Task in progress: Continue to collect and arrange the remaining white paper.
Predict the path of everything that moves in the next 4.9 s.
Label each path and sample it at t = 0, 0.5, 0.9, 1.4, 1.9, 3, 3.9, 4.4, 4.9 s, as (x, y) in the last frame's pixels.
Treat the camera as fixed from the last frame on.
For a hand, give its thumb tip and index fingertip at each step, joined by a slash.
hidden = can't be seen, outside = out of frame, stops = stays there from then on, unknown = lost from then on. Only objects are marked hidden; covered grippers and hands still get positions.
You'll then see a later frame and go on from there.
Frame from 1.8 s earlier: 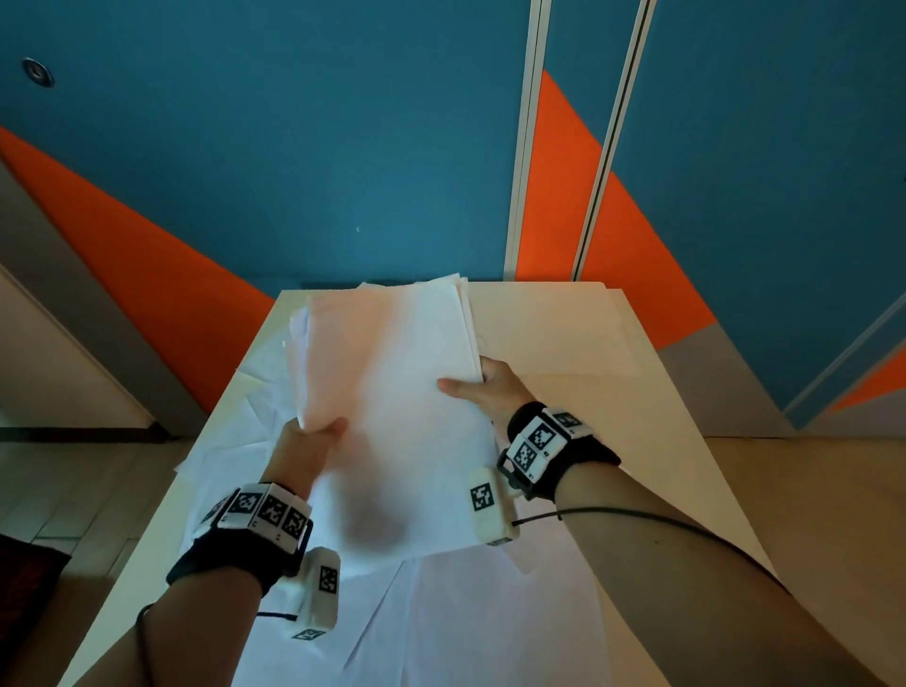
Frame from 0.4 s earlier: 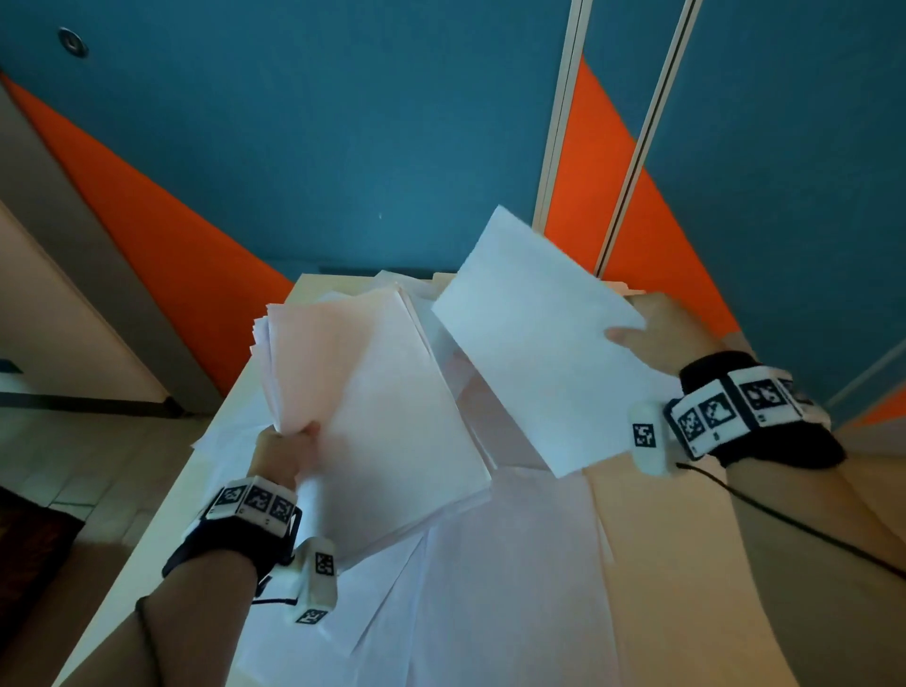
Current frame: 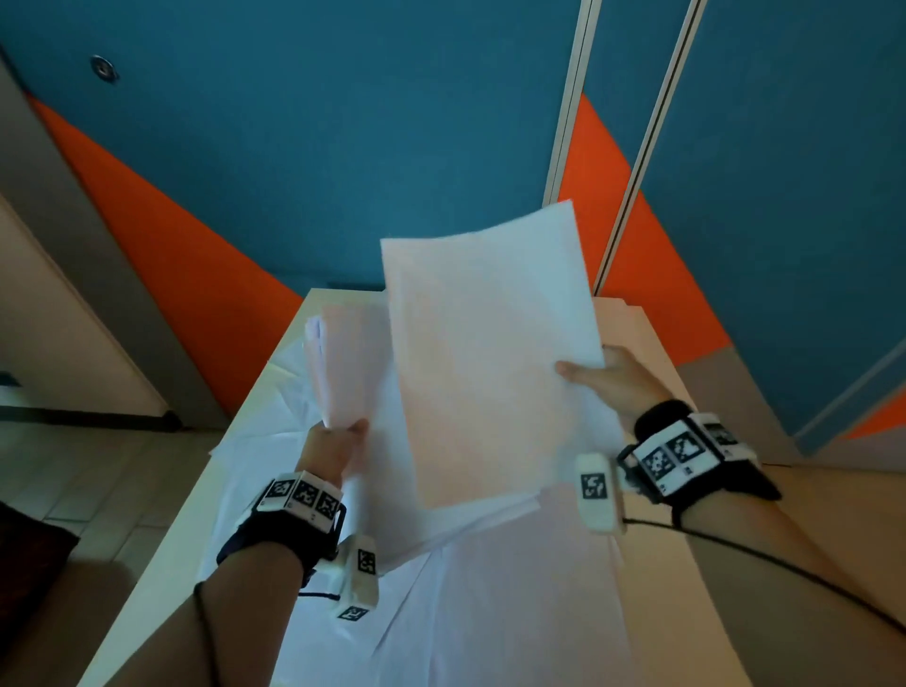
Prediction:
stack of white paper: (379, 439) (414, 437) (389, 436) (353, 441) (367, 441) (370, 432) (397, 423) (431, 442) (389, 392)
white paper sheet: (495, 357) (418, 437) hidden hidden hidden hidden hidden hidden hidden
few white paper sheets: (531, 602) (531, 602) (531, 602) (531, 602) (521, 597) (605, 436) (437, 490) (437, 482) hidden
left hand: (365, 424)/(348, 430) (330, 381)/(372, 396) (335, 450)/(321, 442) (300, 462)/(288, 456) (317, 462)/(305, 454) (319, 448)/(303, 445) (370, 436)/(375, 443) (388, 439)/(384, 424) (341, 403)/(358, 381)
right hand: (555, 365)/(552, 357) (481, 438)/(487, 410) (470, 413)/(467, 418) (546, 532)/(540, 470) (545, 528)/(551, 478) (649, 287)/(647, 270) (495, 365)/(502, 335) (493, 359)/(501, 337) (455, 383)/(460, 359)

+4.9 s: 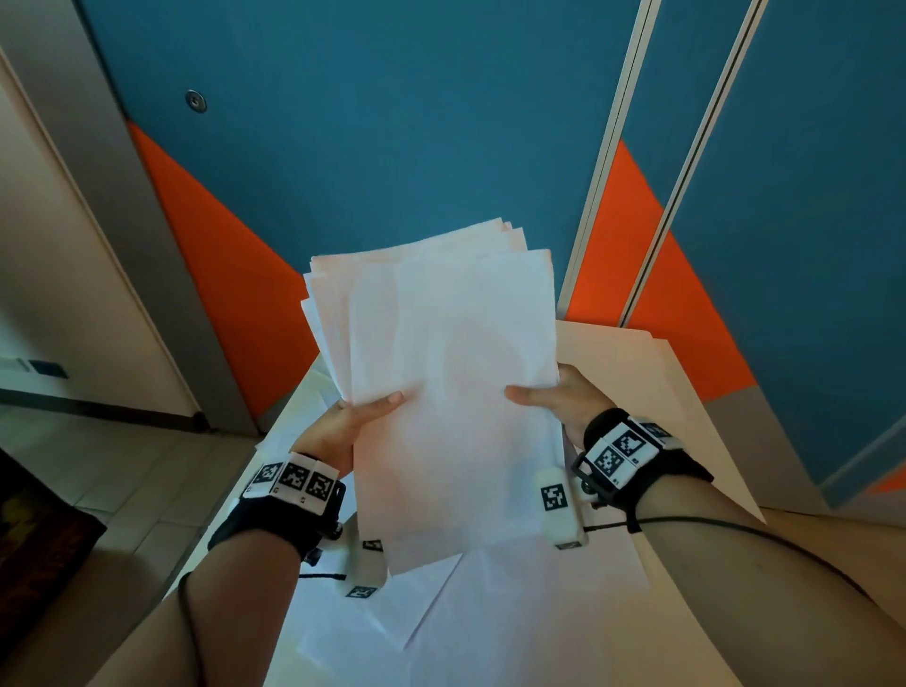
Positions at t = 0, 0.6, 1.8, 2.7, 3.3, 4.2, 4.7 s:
stack of white paper: (446, 397) (388, 398) (405, 415) (434, 423) (416, 417) (408, 407) (416, 411)
white paper sheet: hidden (545, 491) (604, 403) (465, 426) hidden hidden hidden
white paper sheet: (509, 639) (509, 639) (509, 639) (509, 639) (509, 639) (519, 633) (616, 426)
left hand: (411, 400)/(415, 386) (343, 417)/(332, 416) (361, 426)/(345, 428) (398, 407)/(398, 422) (375, 429)/(358, 424) (371, 420)/(359, 414) (375, 420)/(363, 413)
right hand: (505, 394)/(509, 373) (571, 463)/(581, 464) (649, 385)/(644, 378) (508, 417)/(511, 414) (557, 465)/(583, 451) (572, 587)/(609, 576) (662, 385)/(680, 369)

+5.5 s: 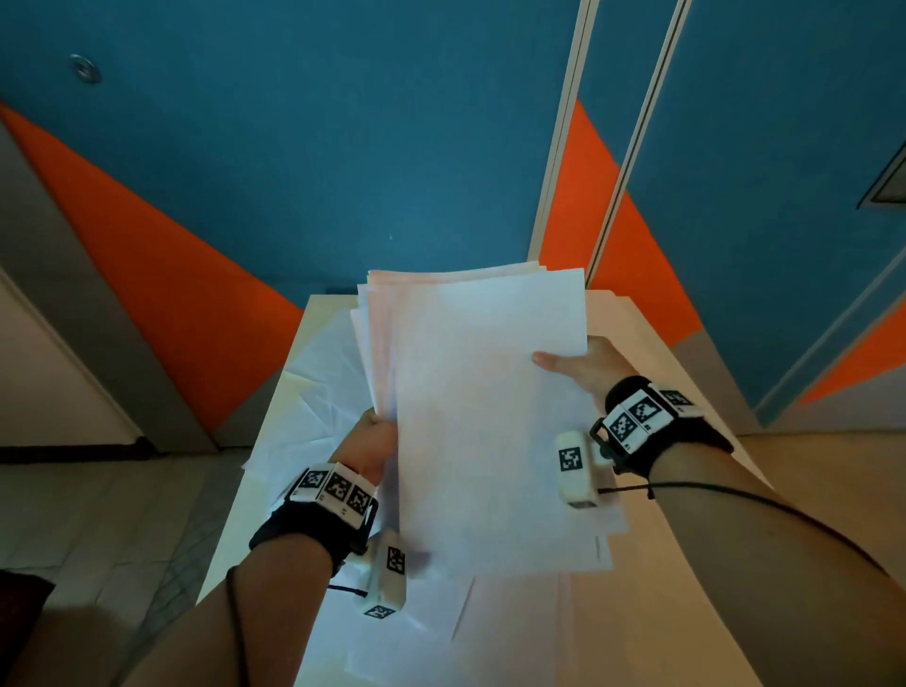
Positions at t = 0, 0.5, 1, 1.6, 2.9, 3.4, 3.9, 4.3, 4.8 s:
stack of white paper: (467, 418) (486, 418) (519, 420) (580, 376) (575, 393) (562, 399) (563, 392) (569, 382) (589, 385)
few white paper sheets: hidden hidden hidden (422, 371) (423, 372) (414, 385) (427, 367) (426, 319) (483, 383)
left hand: (416, 424)/(409, 424) (444, 424)/(438, 413) (468, 417)/(461, 405) (412, 393)/(416, 396) (408, 410)/(404, 419) (400, 423)/(389, 423) (378, 377)/(382, 360) (373, 317)/(371, 295) (433, 374)/(413, 334)
right hand: (531, 357)/(541, 346) (518, 363)/(554, 321) (563, 410)/(544, 408) (600, 363)/(613, 367) (605, 377)/(615, 383) (588, 383)/(597, 387) (594, 373)/(606, 377) (604, 365)/(624, 368) (570, 361)/(582, 370)

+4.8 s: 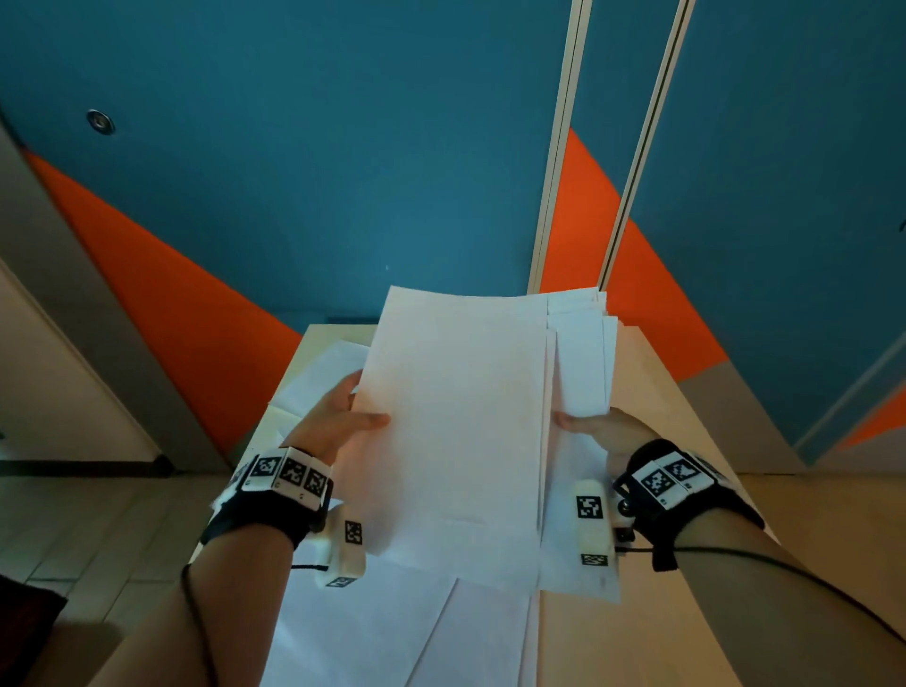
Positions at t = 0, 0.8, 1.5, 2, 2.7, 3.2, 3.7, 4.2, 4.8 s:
stack of white paper: (566, 439) (498, 462) (566, 450) (575, 455) (503, 476) (488, 491) (495, 458) (531, 453) (509, 456)
few white paper sheets: (450, 432) (498, 459) hidden hidden hidden hidden hidden hidden hidden
white paper sheet: hidden hidden (389, 564) (382, 514) (468, 475) (483, 483) hidden hidden hidden
left hand: (393, 423)/(381, 378) (443, 461)/(427, 411) (358, 549)/(312, 513) (330, 501)/(317, 492) (418, 466)/(408, 454) (432, 480)/(419, 461) (377, 463)/(379, 481) (334, 514)/(288, 513) (264, 597)/(250, 605)
right hand: (540, 414)/(564, 420) (522, 438)/(530, 437) (594, 423)/(625, 416) (600, 430)/(640, 420) (543, 459)/(542, 448) (522, 446)/(515, 443) (529, 437)/(545, 428) (563, 436)/(592, 426) (533, 432)/(563, 417)

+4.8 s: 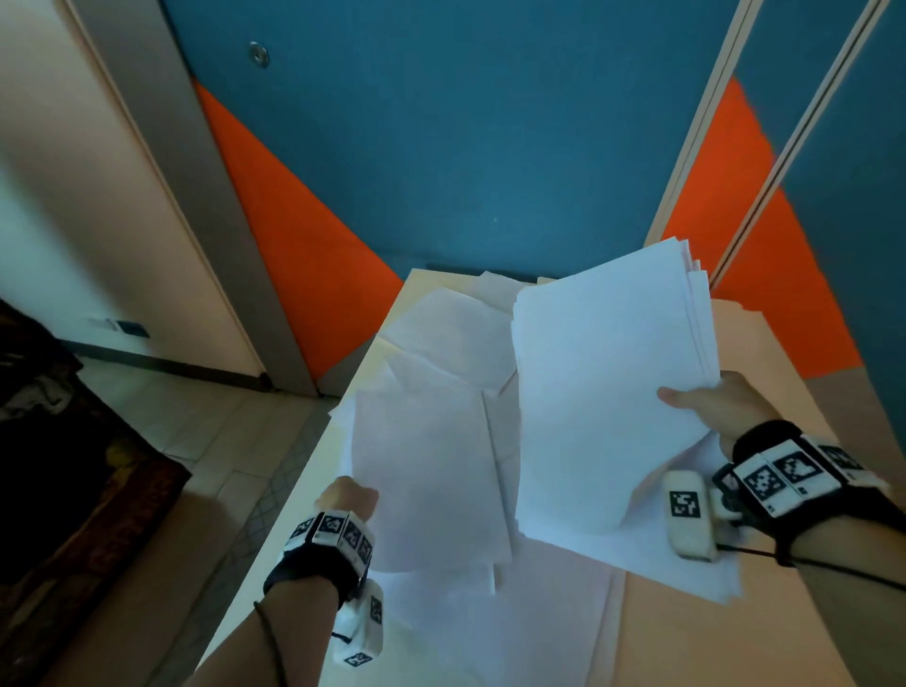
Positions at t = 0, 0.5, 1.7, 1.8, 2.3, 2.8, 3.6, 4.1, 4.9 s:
stack of white paper: (616, 411) (589, 425) (639, 436) (640, 439) (618, 452) (647, 407) (700, 402) (671, 409) (720, 409)
few white paper sheets: (428, 479) (423, 504) (552, 443) (559, 445) (613, 443) hidden hidden hidden hidden
few white paper sheets: hidden hidden hidden hidden hidden hidden (477, 432) (468, 431) (475, 479)
left hand: (370, 495)/(356, 500) (368, 519)/(349, 505) (479, 444)/(483, 435) (500, 441)/(489, 422) (547, 431)/(536, 419) (568, 408)/(566, 391) (509, 411)/(499, 398) (449, 448)/(425, 433) (420, 445)/(416, 450)
right hand: (650, 390)/(680, 382) (632, 398)/(666, 385) (653, 413)/(666, 403) (666, 425)/(667, 409) (753, 389)/(679, 377) (739, 435)/(692, 393) (756, 390)/(778, 388) (730, 400)/(765, 398) (777, 402)/(806, 408)

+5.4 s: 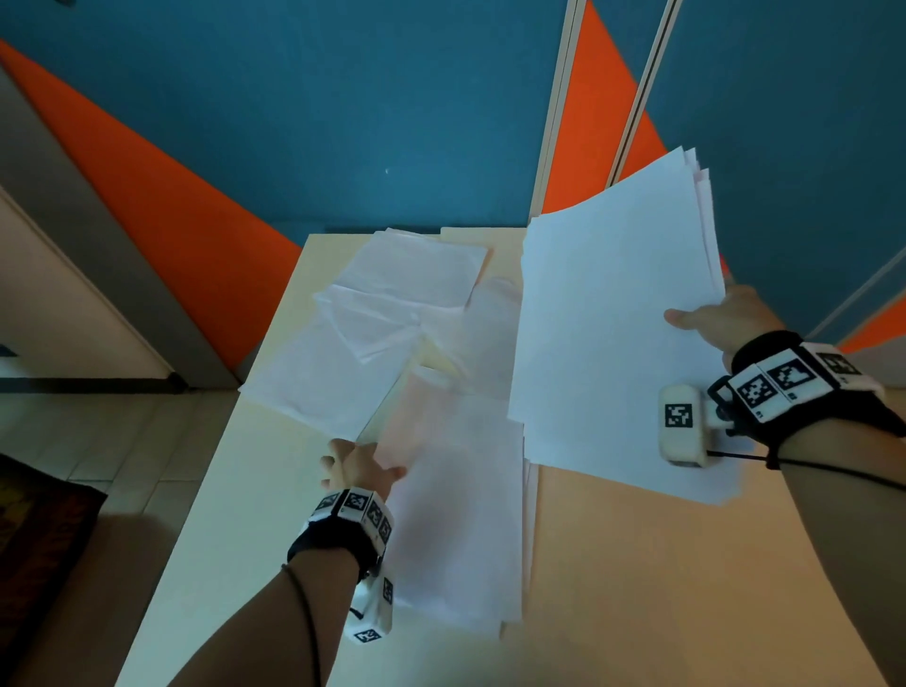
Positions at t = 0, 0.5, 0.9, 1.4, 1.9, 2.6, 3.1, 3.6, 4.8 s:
stack of white paper: (619, 326) (624, 349) (611, 353) (590, 356) (529, 388) (491, 370) (432, 337) (315, 335) (296, 335)
few white paper sheets: (446, 503) (445, 494) (405, 386) (461, 337) (511, 388) hidden hidden hidden hidden
left hand: (400, 469)/(377, 457) (387, 459)/(366, 421) (347, 368)/(332, 345) (400, 339)/(396, 330) (476, 360)/(456, 351) (436, 351)/(437, 336) (381, 336)/(373, 324) (259, 342)/(251, 348) (246, 346)/(244, 351)
right hand: (659, 311)/(697, 299) (676, 327)/(702, 323) (663, 324)/(689, 310) (608, 327)/(640, 315) (593, 368)/(580, 360) (543, 350)/(545, 329) (494, 318)/(493, 301) (505, 321)/(501, 326) (471, 399)/(462, 351)

